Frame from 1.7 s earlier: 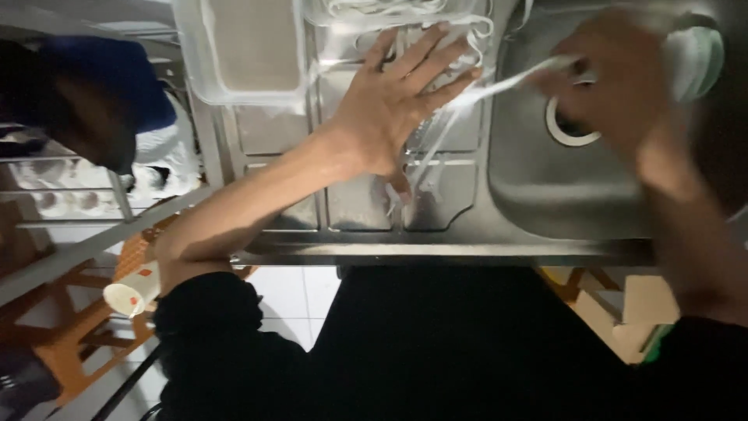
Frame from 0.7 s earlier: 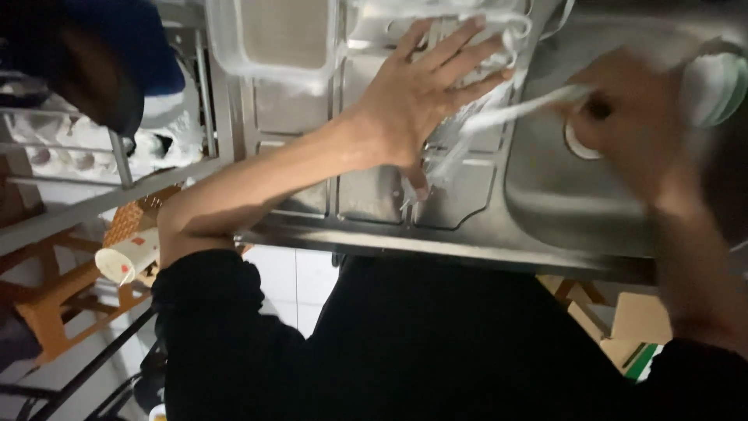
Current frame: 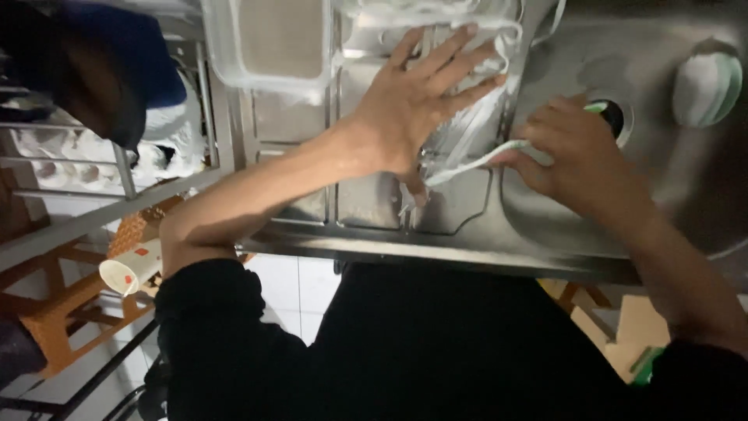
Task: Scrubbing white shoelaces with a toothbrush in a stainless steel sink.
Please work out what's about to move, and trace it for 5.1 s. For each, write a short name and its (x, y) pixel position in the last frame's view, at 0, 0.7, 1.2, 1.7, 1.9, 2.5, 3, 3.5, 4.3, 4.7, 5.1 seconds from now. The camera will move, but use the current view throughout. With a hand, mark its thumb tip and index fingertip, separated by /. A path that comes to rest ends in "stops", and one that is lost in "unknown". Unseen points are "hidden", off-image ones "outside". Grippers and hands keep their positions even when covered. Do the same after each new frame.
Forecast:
white and green toothbrush: (507, 146) (587, 66) (588, 73) (595, 55) (610, 38) (541, 105) (553, 107) (541, 134) (561, 103) (558, 96) (555, 85)
wet white shoelace: (460, 131) (468, 130) (468, 129) (477, 122) (488, 116) (490, 104) (488, 116) (480, 111) (454, 144) (456, 121) (462, 128)
left hand: (421, 205)/(506, 80) (427, 207)/(510, 79) (422, 199)/(506, 79) (447, 189)/(515, 89) (459, 169)/(505, 107) (446, 175)/(492, 109) (444, 184)/(504, 104) (456, 141)/(480, 110) (414, 145)/(406, 176) (437, 147)/(432, 161) (459, 183)/(468, 178)
right hand: (513, 144)/(536, 137) (573, 95)/(582, 75) (554, 93)/(575, 91) (576, 60)/(602, 64) (595, 43)/(626, 64) (523, 119)/(554, 104) (537, 110)/(566, 94) (525, 157)/(534, 136) (541, 120)/(560, 103) (530, 112)/(566, 100) (530, 96)/(567, 87)

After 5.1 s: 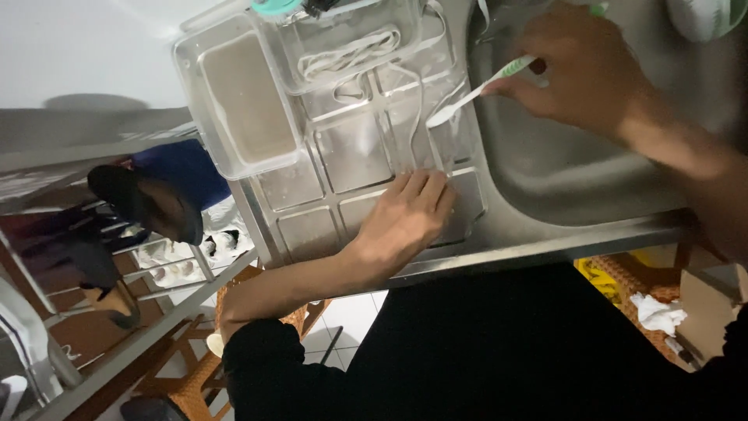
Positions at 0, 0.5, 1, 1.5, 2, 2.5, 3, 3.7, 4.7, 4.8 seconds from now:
white and green toothbrush: (505, 72) (509, 73) (515, 78) (512, 85) (519, 78) (516, 81) (521, 70) (506, 74) (511, 88) (505, 98)
wet white shoelace: (423, 146) (431, 161) (441, 152) (432, 156) (435, 152) (437, 151) (435, 148) (437, 146) stops
left hand: (439, 195)/(445, 188) (417, 169)/(447, 151) (443, 118)/(461, 115) (442, 136)/(458, 118) (424, 121)/(440, 122) (427, 122)/(454, 111) (430, 115)/(442, 110) (442, 153)/(451, 97) (443, 173)/(456, 84) (443, 175)/(457, 84)
right hand: (484, 91)/(519, 69) (487, 95)/(530, 74) (498, 104)/(532, 78) (501, 106)/(543, 82) (501, 104)/(535, 80) (500, 107)/(532, 84) (500, 91)/(529, 67) (502, 76)/(513, 60) (507, 96)/(508, 91) (522, 87)/(516, 96)

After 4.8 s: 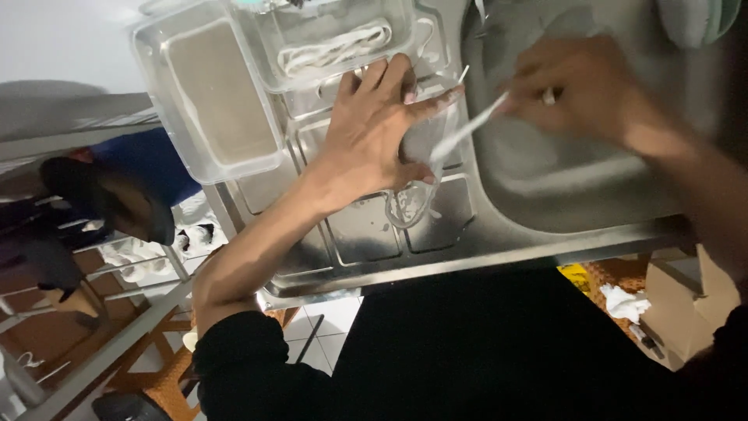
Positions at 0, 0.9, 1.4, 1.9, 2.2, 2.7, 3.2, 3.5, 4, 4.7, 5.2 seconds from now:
white and green toothbrush: (503, 101) (505, 82) (516, 85) (520, 72) (512, 86) (496, 75) (500, 66) (489, 73) (504, 57) (508, 50) (495, 110)
wet white shoelace: (436, 154) (435, 149) (438, 143) (438, 139) (425, 156) (420, 164) (427, 153) (423, 153) stops
left hand: (437, 180)/(455, 86) (445, 167)/(446, 66) (451, 169)/(446, 62) (445, 154)/(431, 99) (423, 178)/(423, 168) (417, 169)/(424, 157) (424, 175)/(418, 162) (421, 176)/(419, 161) (423, 174)/(420, 158) (419, 179)/(421, 166) (421, 176)/(412, 171)
right hand: (520, 90)/(514, 98) (557, 86)/(516, 55) (536, 86)/(516, 71) (534, 74)/(526, 63) (500, 96)/(509, 86) (451, 108)/(506, 79) (458, 100)/(503, 72) (455, 97)/(497, 71) (506, 65)/(500, 63) (457, 90)/(505, 55) (451, 120)/(528, 125)

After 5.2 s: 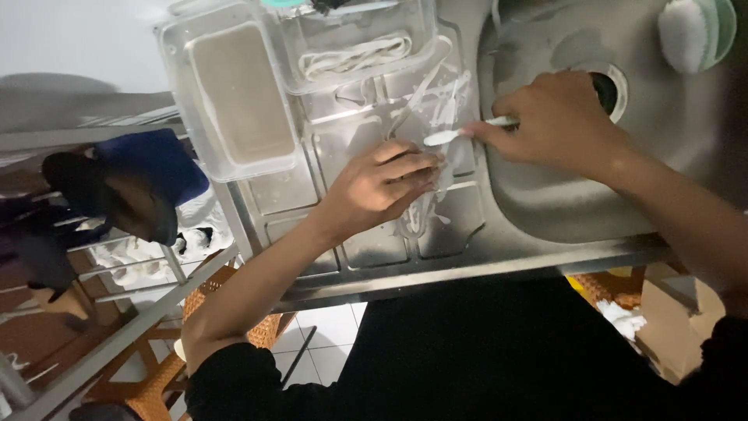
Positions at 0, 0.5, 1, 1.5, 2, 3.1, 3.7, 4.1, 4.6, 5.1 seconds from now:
white and green toothbrush: (505, 122) (515, 83) (505, 117) (505, 119) (503, 117) (506, 115) (515, 102) (528, 77) (530, 71) (528, 90)
right hand: (462, 130)/(536, 137) (481, 99)/(528, 103) (473, 123)/(517, 130) (459, 135)/(535, 135) (465, 125)/(507, 124) (476, 119)/(525, 120) (513, 105)/(512, 106) (522, 100)/(527, 98) (528, 91)/(540, 95) (513, 92)/(550, 103)

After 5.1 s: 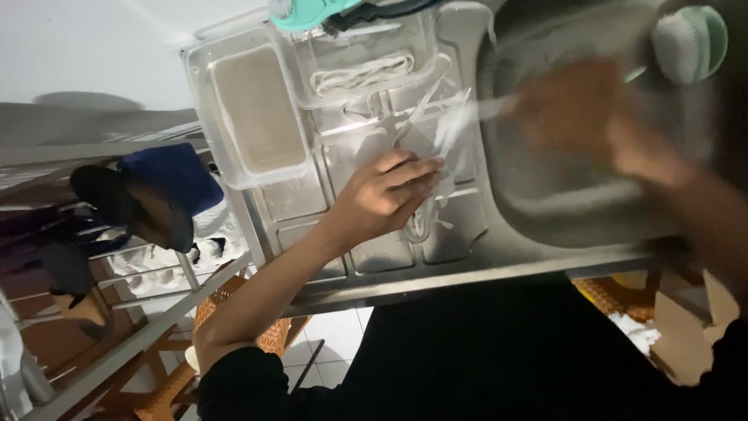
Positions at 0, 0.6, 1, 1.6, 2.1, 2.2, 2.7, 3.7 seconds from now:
white and green toothbrush: (528, 101) (537, 67) (524, 109) (515, 129) (502, 155) (512, 135) (504, 149) (518, 96)
left hand: (431, 184)/(437, 177) (429, 185)/(434, 179) (432, 189)/(435, 183) (442, 197)/(448, 177) stops
right hand: (514, 103)/(550, 113) (529, 85)/(548, 92) (512, 109)/(533, 116) (513, 134)/(526, 137) (508, 144)/(511, 140) (513, 134)/(508, 119) (505, 138)/(504, 125) (522, 101)/(524, 102)

